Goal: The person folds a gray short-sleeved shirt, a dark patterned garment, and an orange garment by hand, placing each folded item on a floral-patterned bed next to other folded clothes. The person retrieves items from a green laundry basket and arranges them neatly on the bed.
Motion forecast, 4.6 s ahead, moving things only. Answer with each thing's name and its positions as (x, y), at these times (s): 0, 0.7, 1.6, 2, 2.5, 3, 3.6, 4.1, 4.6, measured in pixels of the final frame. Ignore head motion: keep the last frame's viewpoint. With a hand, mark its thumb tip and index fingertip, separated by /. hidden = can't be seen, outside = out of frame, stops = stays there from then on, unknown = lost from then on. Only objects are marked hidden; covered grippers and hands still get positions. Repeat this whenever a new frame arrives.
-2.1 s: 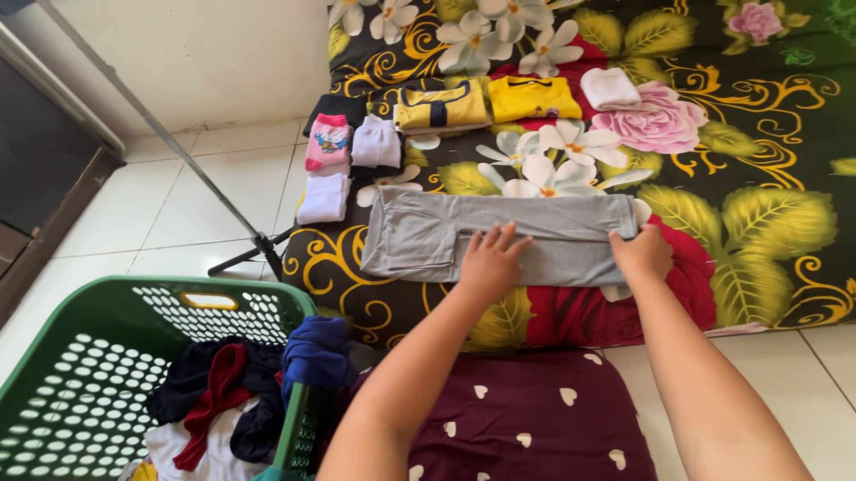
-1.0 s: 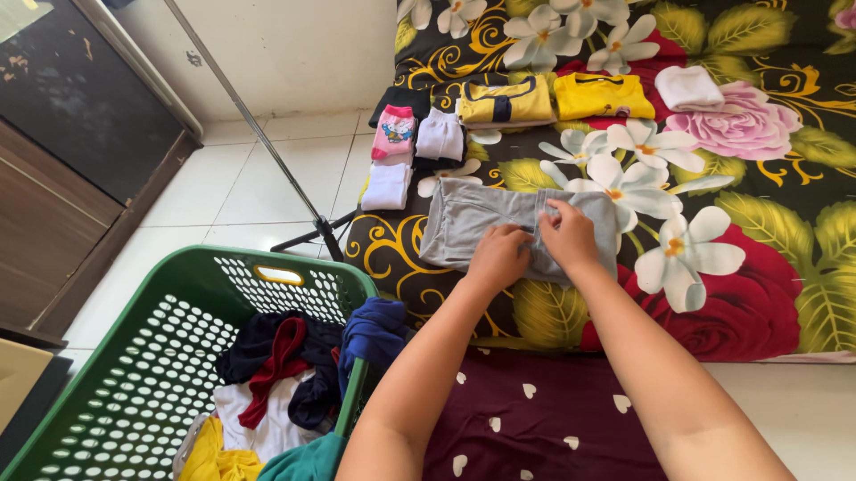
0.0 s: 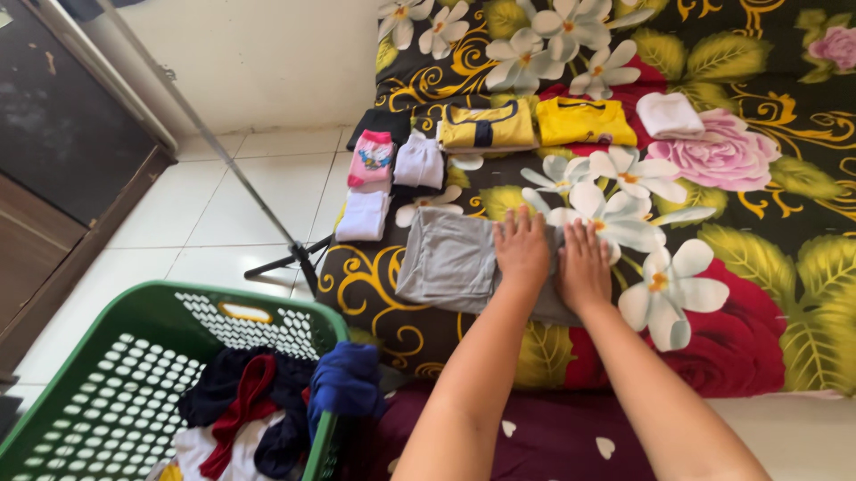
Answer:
gray short-sleeved shirt: (498, 262) (498, 262) (498, 262) (485, 267) (511, 269) (555, 271) (558, 271) (523, 254) (435, 265)
left hand: (539, 233)/(537, 211) (533, 254)/(524, 229) (432, 266)/(393, 254) (429, 267)/(404, 253) (469, 250)/(453, 231) (589, 270)/(574, 242) (528, 252)/(512, 241) (500, 269)/(499, 249) (438, 309)/(432, 283)
right hand: (561, 250)/(570, 224) (553, 259)/(563, 231) (489, 273)/(500, 242) (484, 279)/(487, 245) (505, 265)/(507, 235) (622, 242)/(569, 251) (586, 258)/(614, 245) (543, 239)/(554, 221) (445, 246)/(440, 226)

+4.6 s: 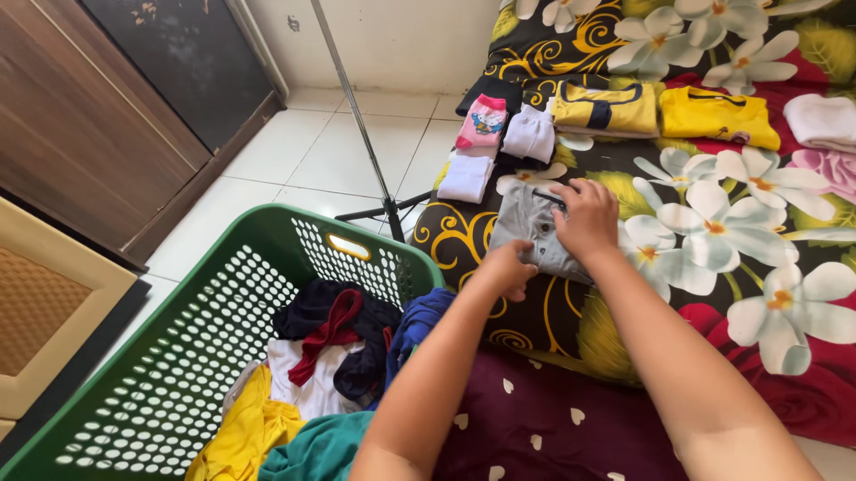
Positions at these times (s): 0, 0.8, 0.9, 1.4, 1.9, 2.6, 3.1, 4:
left hand: (534, 272)/(530, 248) (508, 241)/(489, 240) (509, 242)/(491, 242) (501, 243)/(492, 238) (495, 243)/(489, 238) (526, 275)/(540, 234) (528, 264)/(542, 238) (531, 256)/(538, 244)
right hand: (554, 212)/(554, 191) (585, 247)/(605, 266) (589, 248)/(608, 273) (593, 253)/(597, 260) (588, 259)/(600, 266) (546, 284)/(552, 230) (542, 282)/(553, 237) (543, 278)/(553, 237)

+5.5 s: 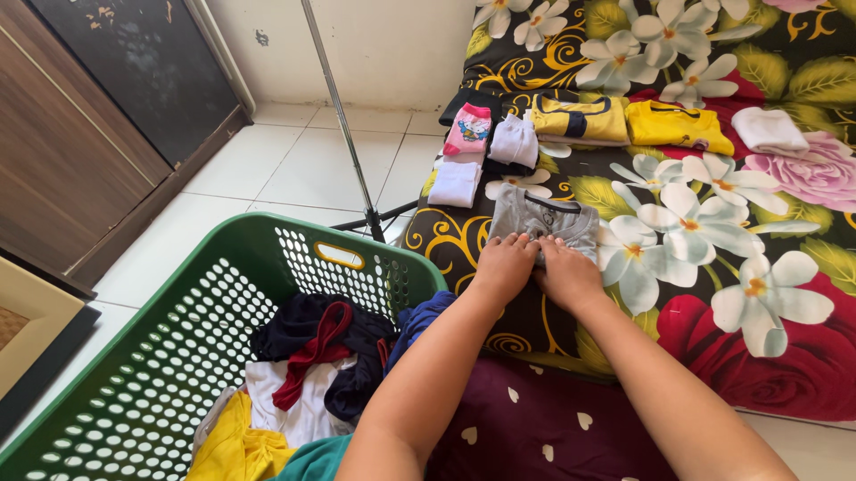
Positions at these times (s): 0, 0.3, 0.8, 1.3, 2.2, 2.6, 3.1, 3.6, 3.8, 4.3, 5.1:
left hand: (528, 256)/(534, 240) (524, 252)/(532, 228) (513, 252)/(514, 226) (510, 257)/(511, 233) (530, 252)/(537, 229) stops
right hand: (536, 272)/(544, 239) (547, 272)/(546, 234) (557, 273)/(554, 236) (564, 281)/(552, 238) (553, 240)/(555, 233) (545, 234)/(546, 228) (546, 241)/(551, 230) (545, 243)/(560, 220) (544, 244)/(560, 215) (545, 240)/(535, 211) (546, 237)/(538, 204)

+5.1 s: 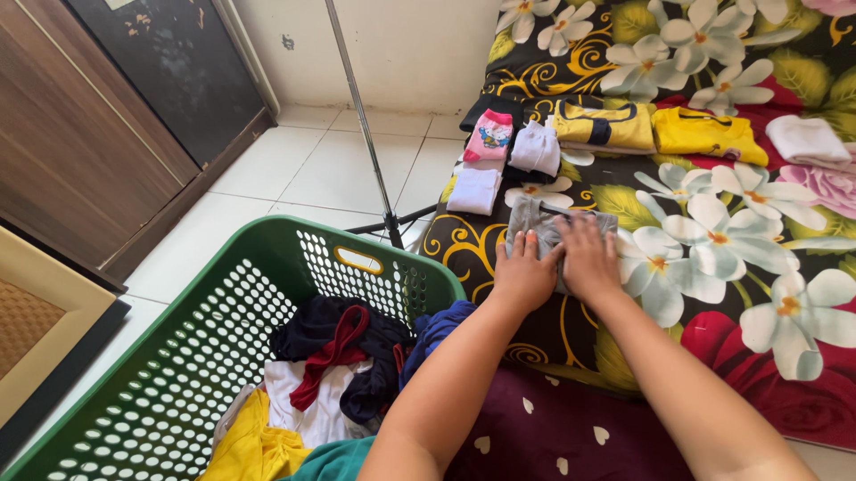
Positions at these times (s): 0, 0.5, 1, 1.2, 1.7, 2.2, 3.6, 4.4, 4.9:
gray short-sleeved shirt: (558, 243) (561, 244) (562, 243) (563, 243) (565, 246) (562, 248) (581, 218) (703, 112) (722, 95)
left hand: (552, 265)/(560, 243) (520, 242)/(503, 234) (527, 237)/(506, 244) (524, 232)/(502, 240) (530, 249)/(501, 236) (520, 257)/(514, 242) (538, 240)/(553, 196) (663, 137)/(673, 93) (676, 119)/(680, 84)
right hand: (566, 246)/(558, 212) (600, 240)/(630, 245) (597, 239)/(613, 246) (600, 239)/(613, 252) (608, 246)/(621, 259) (605, 248)/(617, 260) (621, 221)/(630, 222) (741, 129)/(753, 116) (762, 109)/(767, 98)

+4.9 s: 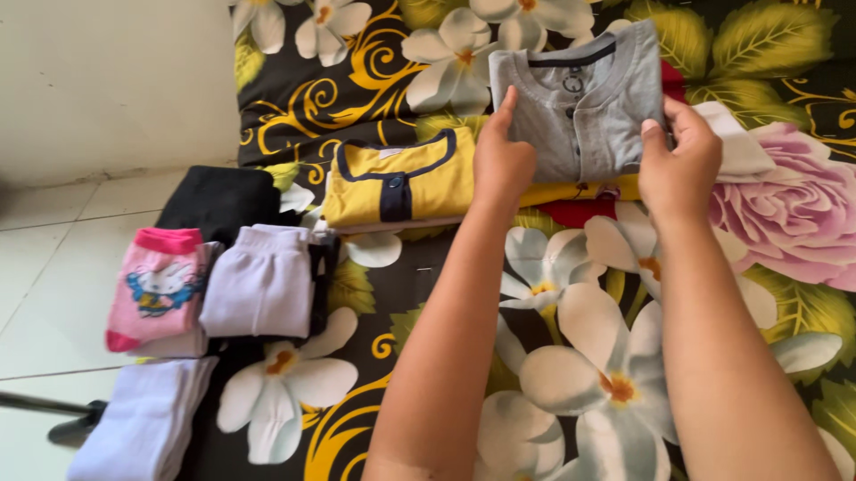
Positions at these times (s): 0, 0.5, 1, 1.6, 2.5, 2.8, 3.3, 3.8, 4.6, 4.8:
gray short-sleeved shirt: (578, 107) (575, 121) (570, 130) stops
left hand: (519, 158)/(511, 96) (536, 138)/(531, 99) (572, 164)/(556, 139) (570, 172)/(551, 146) (455, 401)/(435, 350) (379, 473)/(353, 415) outside outside outside outside
right hand: (647, 121)/(650, 101) (651, 111)/(664, 88) (589, 158)/(597, 130) (586, 166)/(597, 136) (468, 395)/(468, 344) (395, 464)/(394, 402) outside/(246, 472) outside outside outside

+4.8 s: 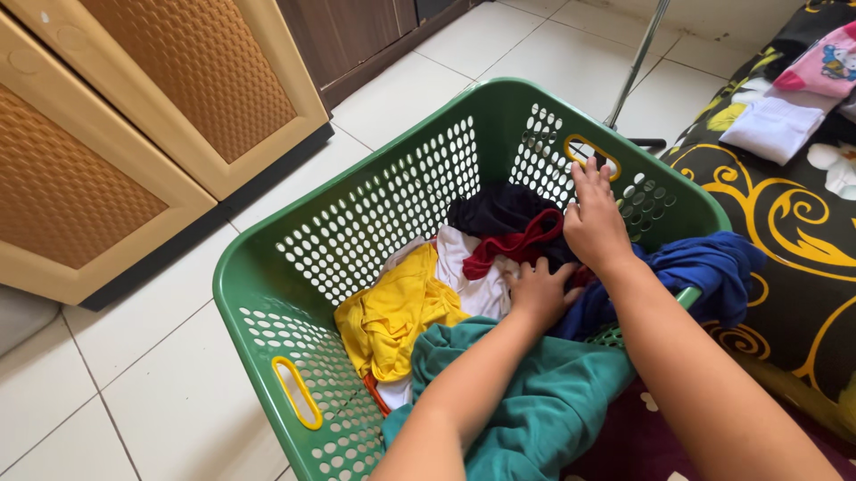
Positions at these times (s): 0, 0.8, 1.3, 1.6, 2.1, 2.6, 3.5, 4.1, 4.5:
navy garment with red trim: (508, 224) (481, 212) (488, 228) (474, 226) stops
dark sock with red pattern: hidden (492, 205) (519, 196) (536, 194) (559, 197) (570, 185) outside outside outside
dark sock with red pattern: hidden hidden hidden hidden hidden (556, 262) (832, 202) outside outside
left hand: (577, 294)/(571, 268) (448, 203)/(442, 187) (521, 198)/(516, 187) (519, 181)/(519, 175) (528, 211)/(530, 216) (545, 257)/(541, 253) (827, 207)/(844, 188) (855, 234)/(855, 213) outside
right hand: (574, 206)/(577, 166) (578, 207)/(577, 170) (540, 224)/(544, 186) (551, 201)/(561, 192) (582, 180)/(584, 176) (591, 174)/(596, 173) outside outside outside

